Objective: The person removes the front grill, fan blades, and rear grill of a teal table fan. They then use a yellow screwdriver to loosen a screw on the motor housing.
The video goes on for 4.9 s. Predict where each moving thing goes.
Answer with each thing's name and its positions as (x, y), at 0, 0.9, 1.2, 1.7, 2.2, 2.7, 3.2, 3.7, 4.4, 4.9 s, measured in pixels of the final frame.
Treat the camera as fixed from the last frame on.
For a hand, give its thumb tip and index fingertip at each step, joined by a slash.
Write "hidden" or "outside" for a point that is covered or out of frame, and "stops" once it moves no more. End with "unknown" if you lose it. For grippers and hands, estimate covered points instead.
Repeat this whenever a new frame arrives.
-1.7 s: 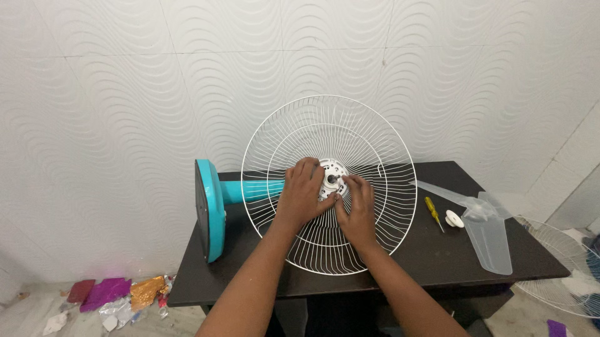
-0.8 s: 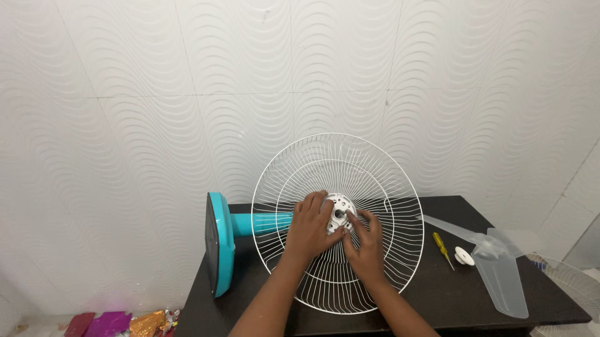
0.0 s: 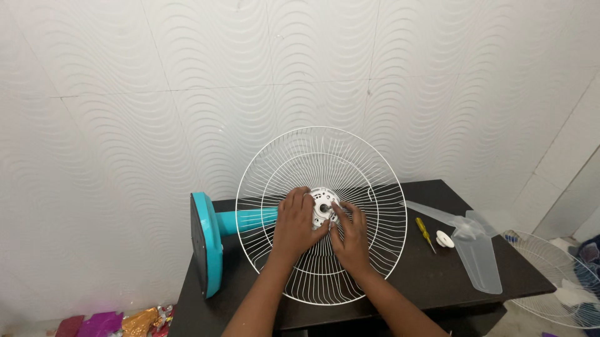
left hand: (328, 221)/(311, 200) (327, 221)/(324, 196) (330, 220)/(316, 201) (325, 214)/(311, 208) (317, 220)/(316, 196) (325, 219)/(309, 203) (315, 218)/(315, 191) (317, 217)/(308, 202) (318, 221)/(309, 200) (319, 220)/(317, 194)
right hand: (333, 225)/(333, 206) (331, 227)/(332, 217) (332, 223)/(334, 209) (329, 221)/(334, 207) (335, 214)/(335, 207) (333, 219)/(333, 199) (333, 221)/(328, 214) (331, 218)/(332, 202) (333, 220)/(331, 205) (331, 224)/(326, 216)

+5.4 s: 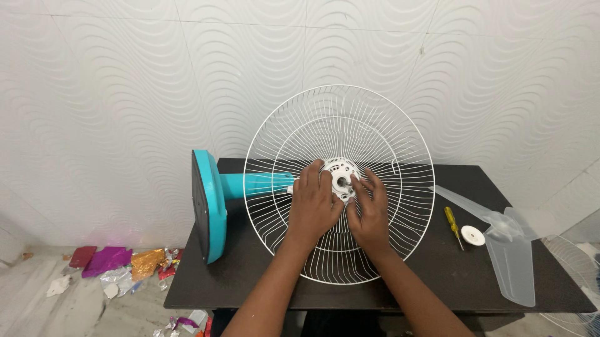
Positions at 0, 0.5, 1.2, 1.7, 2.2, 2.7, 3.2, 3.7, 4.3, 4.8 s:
white wire rear fan grill: (340, 183) (339, 181) (337, 181) (344, 180) (334, 180) (331, 179) (340, 178) (335, 171) (336, 181) (343, 194)
left hand: (336, 198)/(328, 176) (340, 196)/(334, 167) (345, 196)/(342, 167) (346, 190)/(354, 168) (341, 196)/(335, 166) (337, 194)/(321, 166) (285, 199)/(272, 166) (264, 205)/(236, 174) (265, 217)/(252, 195) (266, 217)/(257, 197)
right hand: (352, 201)/(353, 179) (351, 197)/(351, 184) (355, 200)/(350, 194) (354, 198)/(355, 191) (347, 185)/(352, 177) (341, 189)/(343, 174) (329, 185)/(352, 168) (338, 188)/(334, 162) (333, 196)/(320, 175) (329, 208)/(345, 188)

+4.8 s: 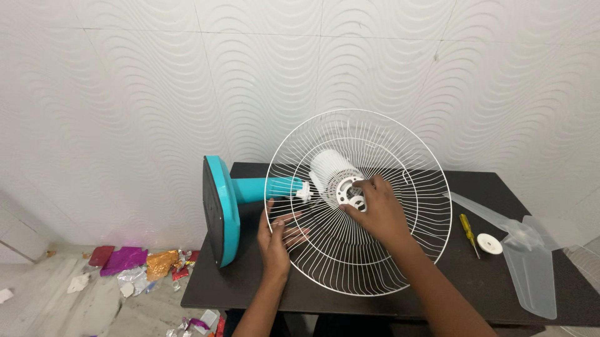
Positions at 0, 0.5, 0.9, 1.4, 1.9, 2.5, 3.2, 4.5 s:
white wire rear fan grill: (355, 197) (355, 194) (351, 193) (359, 199) (377, 189) (391, 198) (407, 198) (399, 192)
white plastic lock ring: (357, 192) (370, 190) (482, 214) (463, 229) (510, 232) (489, 222) (462, 209) (467, 217)
white round blade cap: (488, 243) (488, 243) (488, 243) (488, 243) (488, 243) (503, 227) (441, 203) (438, 205)
translucent three-blade fan propeller: (524, 238) (524, 238) (524, 238) (524, 238) (524, 238) (524, 238) (524, 238) (542, 180)
left hand: (279, 218)/(271, 198) (278, 217)/(269, 197) (276, 216)/(268, 197) (281, 222)/(273, 196) (298, 220)/(289, 196) (320, 216)/(309, 197) (335, 214)/(324, 198) (329, 217)/(316, 201)
right hand: (342, 210)/(357, 191) (366, 197)/(364, 181) (497, 201)/(473, 198) (437, 223)/(442, 217) (521, 207)/(503, 221) (501, 230)/(507, 228) (441, 210)/(439, 193) (515, 201)/(555, 183)

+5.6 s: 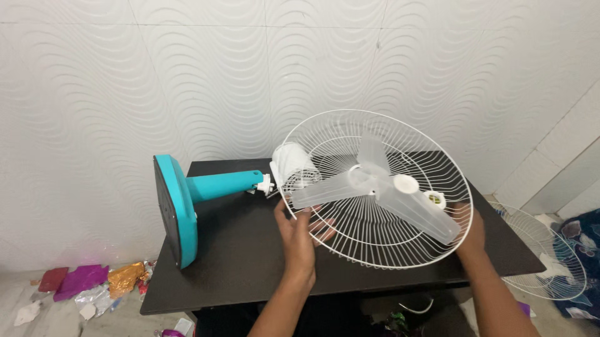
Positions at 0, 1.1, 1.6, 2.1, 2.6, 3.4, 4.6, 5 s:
white wire rear fan grill: (369, 184) (409, 187) stops
white plastic lock ring: (434, 199) (449, 184) stops
white round blade cap: (405, 183) (444, 175) stops
translucent three-blade fan propeller: (369, 179) (403, 177) stops
yellow screwdriver: (437, 201) (381, 195) (350, 214) (324, 196) (330, 189) (332, 192) stops
teal fan base and stand: (185, 199) (185, 199) (181, 197) (183, 195) (192, 187) (194, 182) stops
white fan motor housing: (295, 168) (295, 168) (295, 168) (295, 168) (302, 169) (304, 166) (308, 166) (310, 165)
left hand: (306, 209)/(291, 197) (331, 218)/(327, 206) (264, 201)/(261, 174) (241, 183)/(241, 165) (251, 184)/(253, 167) (253, 195)/(258, 166) (284, 206)/(277, 171) (280, 204)/(274, 172)
right hand: (443, 215)/(451, 218) (390, 204)/(385, 210) (359, 221)/(364, 216) (319, 195)/(324, 214) (324, 192)/(325, 206) (326, 193)/(322, 206) (327, 196)/(323, 202) (329, 195)/(323, 198)

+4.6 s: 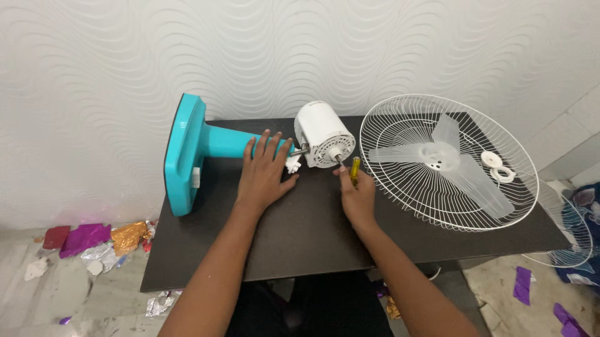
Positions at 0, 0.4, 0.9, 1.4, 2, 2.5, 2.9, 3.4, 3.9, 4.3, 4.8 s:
white wire rear fan grill: (442, 160) (442, 160) (442, 160) (455, 156) (461, 154) (450, 156) stops
yellow screwdriver: (354, 171) (358, 172) (364, 196) (445, 219) (445, 215) (364, 190) (348, 160) (354, 160) stops
left hand: (295, 177)/(289, 138) (291, 175)/(285, 139) (318, 167)/(296, 114) (329, 169)/(321, 111) (326, 164)/(320, 111) (308, 166)/(299, 117) (272, 165)/(263, 133) (266, 142)/(254, 115) (277, 166)/(279, 128) (292, 159)/(281, 132) (295, 159)/(268, 130)
right hand: (344, 167)/(338, 174) (345, 167)/(338, 170) (355, 193)/(361, 177) (457, 229)/(451, 219) (444, 222)/(446, 214) (350, 182)/(352, 185) (338, 159)/(335, 175) (344, 160)/(340, 174) stops

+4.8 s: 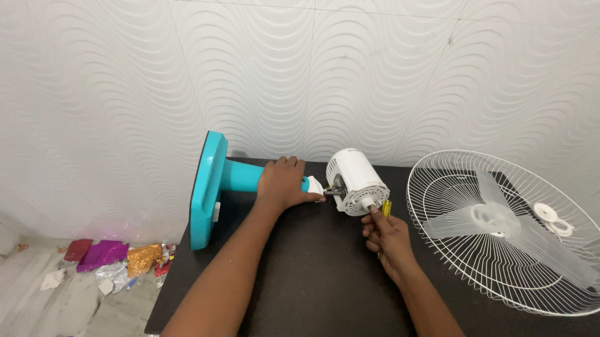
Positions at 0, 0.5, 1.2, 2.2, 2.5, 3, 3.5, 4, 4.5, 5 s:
yellow screwdriver: (386, 210) (389, 211) (385, 211) (380, 212) (374, 213) (396, 211) (388, 237) (389, 232) stops
teal fan base and stand: (217, 183) (211, 183) (204, 181) (218, 182) (222, 181) stops
left hand: (323, 204)/(297, 171) (305, 209)/(300, 185) (306, 198)/(307, 172) (322, 219)/(316, 185) (322, 207)/(318, 179) (348, 222)/(357, 179) (366, 239)/(369, 226) (366, 236)/(371, 225) (367, 235)/(370, 224) (367, 231)/(371, 216)
right hand: (374, 209)/(365, 221) (375, 208)/(367, 219) (372, 209)/(365, 221) (367, 210)/(360, 225) (362, 211)/(355, 227) (387, 209)/(376, 219) (388, 240)/(390, 233) (390, 236)/(385, 224) (388, 236)/(384, 224) (388, 230)/(388, 218)

